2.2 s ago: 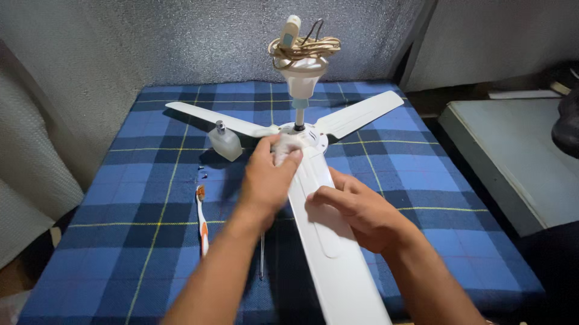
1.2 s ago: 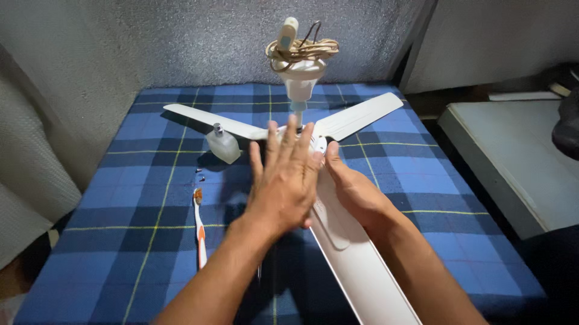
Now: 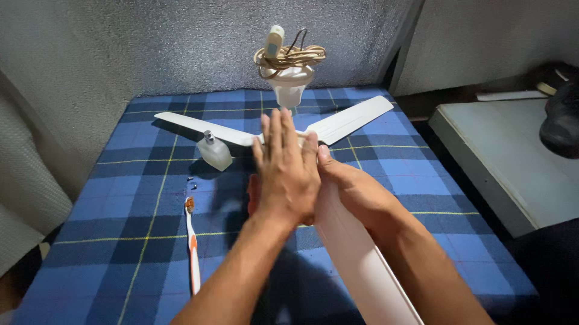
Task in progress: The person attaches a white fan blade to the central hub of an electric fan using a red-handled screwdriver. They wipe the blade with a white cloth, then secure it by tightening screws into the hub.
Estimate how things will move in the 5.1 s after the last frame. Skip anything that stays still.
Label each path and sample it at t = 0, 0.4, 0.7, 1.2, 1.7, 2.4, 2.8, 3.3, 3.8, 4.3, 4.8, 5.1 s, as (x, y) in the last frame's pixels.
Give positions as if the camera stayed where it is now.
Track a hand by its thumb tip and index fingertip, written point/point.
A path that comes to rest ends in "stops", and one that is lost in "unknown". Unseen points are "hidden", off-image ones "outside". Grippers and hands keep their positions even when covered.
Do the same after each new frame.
white fan blade: (351, 246) (352, 227) (360, 231) (359, 230) (360, 234) (350, 234) (354, 237) (390, 230) (368, 233) (352, 196) (323, 168) (305, 160)
white cloth: hidden (290, 115) (316, 139) (308, 115) (330, 155) (289, 125) (326, 148) (383, 184) (326, 121) (324, 164) (298, 155) (293, 139)
left hand: (311, 137)/(284, 111) (290, 126)/(283, 111) (313, 141)/(313, 135) (310, 119)/(304, 124) (336, 160)/(328, 162) (291, 119)/(290, 119) (325, 149)/(315, 120) (384, 208)/(369, 163) (324, 119)/(323, 116) (325, 148)/(327, 163) (309, 150)/(303, 153) (294, 138)/(289, 141)
right hand: (326, 150)/(295, 164) (333, 139)/(300, 161) (339, 131)/(305, 151) (343, 147)/(307, 162) (357, 143)/(327, 153) (337, 150)/(301, 162) (348, 146)/(319, 152) (383, 120)/(343, 124) (346, 151)/(318, 169) (389, 126)/(352, 132) (441, 113)/(367, 118) (408, 108)/(347, 127)

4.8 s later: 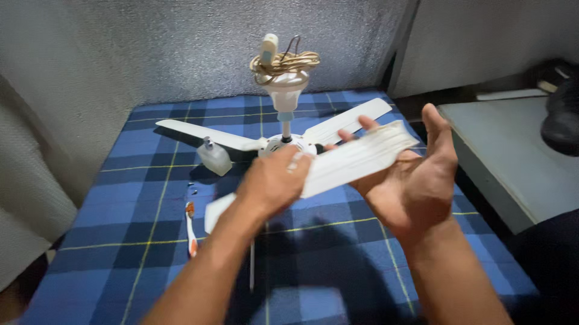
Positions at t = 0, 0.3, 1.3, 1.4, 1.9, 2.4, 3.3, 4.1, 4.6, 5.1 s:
white fan blade: (321, 173) (303, 165) (286, 148) (287, 149) (264, 173) (314, 182) (384, 190) (339, 246) (345, 257) (348, 263)
white cloth: (297, 161) (291, 146) (228, 118) (210, 119) (248, 135) (295, 153) (372, 255) hidden hidden hidden
left hand: (308, 155)/(302, 159) (292, 144)/(288, 147) (227, 117)/(228, 108) (208, 118)/(209, 108) (332, 162)/(327, 150) (298, 154)/(289, 156) (376, 210)/(360, 183) (381, 131)/(359, 100) (383, 156)/(374, 124) (382, 206)/(375, 181)
right hand: (436, 117)/(364, 123) (403, 113)/(344, 132) (415, 134)/(347, 129) (415, 134)/(349, 129) (386, 139)/(326, 141) (425, 137)/(381, 144) (438, 157)/(408, 143) (380, 148)/(336, 136) (395, 146)/(349, 137) (404, 149)/(410, 134)

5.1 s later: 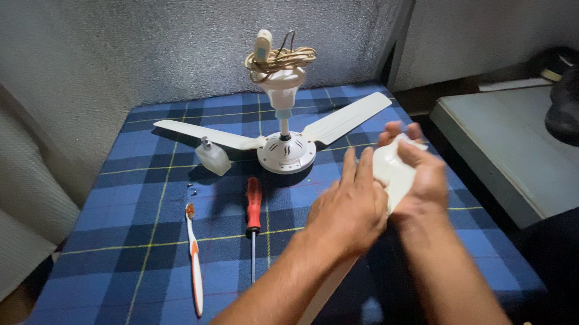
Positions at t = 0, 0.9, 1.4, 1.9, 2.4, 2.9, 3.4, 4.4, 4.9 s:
white fan blade: (348, 257) (386, 199) (338, 243) (295, 256) (309, 244) (306, 240) (327, 239) stops
white cloth: hidden hidden (145, 226) (122, 239) stops
left hand: (381, 200)/(374, 175) (242, 196)/(255, 184) (151, 217)/(148, 208) (282, 206)/(270, 202) (274, 198)/(249, 185) (270, 172)/(268, 165) (285, 168)/(267, 168) (249, 201)/(237, 192) (191, 187)/(189, 179)
right hand: (402, 142)/(409, 125) (460, 136)/(465, 112) (348, 151)/(333, 163) (307, 187)/(313, 173) (305, 175)/(306, 173) (300, 170)/(308, 156) (309, 168)/(318, 153) (307, 166)/(307, 163) (318, 156)/(328, 157)

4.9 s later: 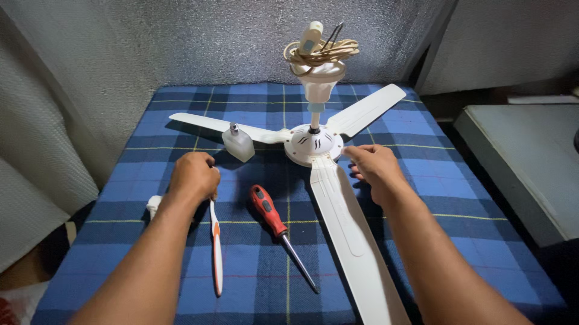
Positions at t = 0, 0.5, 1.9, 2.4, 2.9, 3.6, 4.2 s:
red-handled screwdriver: (279, 227) (279, 227) (279, 227) (279, 227) (280, 222) (330, 99) (327, 95)
small metal screw: hidden hidden (313, 175) (328, 157) (336, 153) (348, 147) (340, 152)
left hand: (213, 170)/(212, 162) (213, 174)/(212, 172) (307, 169)/(313, 170) (275, 161)/(277, 168) (268, 181)/(253, 194) (295, 66)/(269, 64) (292, 43)/(271, 60)
right hand: (344, 152)/(353, 154) (347, 151)/(371, 137) (319, 170)/(310, 163) (334, 159)/(327, 158) (351, 157)/(341, 157) (355, 148)/(344, 147) (346, 157)/(340, 150)

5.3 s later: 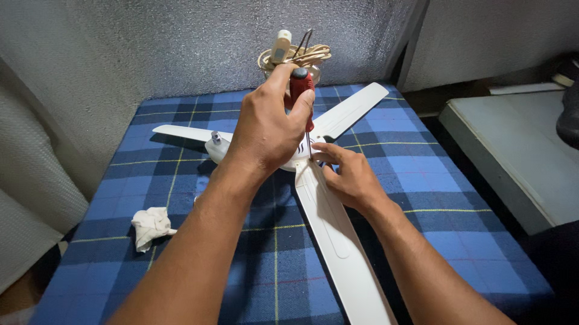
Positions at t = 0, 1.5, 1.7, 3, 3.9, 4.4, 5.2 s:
red-handled screwdriver: (307, 117) (316, 117) (314, 118) (315, 118) (318, 114) (316, 115) (319, 111)
left hand: (312, 91)/(304, 85) (323, 79)/(325, 79) (324, 74)/(328, 72) (326, 67)/(315, 64) (338, 67)/(328, 57) (339, 66)/(321, 62) (347, 68)/(314, 53)
right hand: (331, 169)/(316, 144) (311, 152)/(307, 148) (313, 154)/(307, 148) (314, 152)/(310, 147) (314, 151)/(308, 148) (312, 153)/(307, 149) (309, 153)/(310, 151)

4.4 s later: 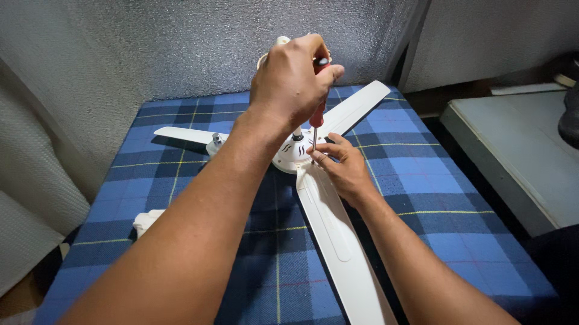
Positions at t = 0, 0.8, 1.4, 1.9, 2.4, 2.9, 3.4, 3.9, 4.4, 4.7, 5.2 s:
left hand: (339, 68)/(322, 64) (348, 69)/(314, 55) (325, 62)/(324, 64) (323, 68)/(319, 55) (326, 63)/(330, 64) (339, 60)/(310, 57) (321, 66)/(324, 57) (336, 74)/(309, 69) (341, 74)/(326, 36) (334, 67)/(316, 60) (341, 73)/(315, 53)

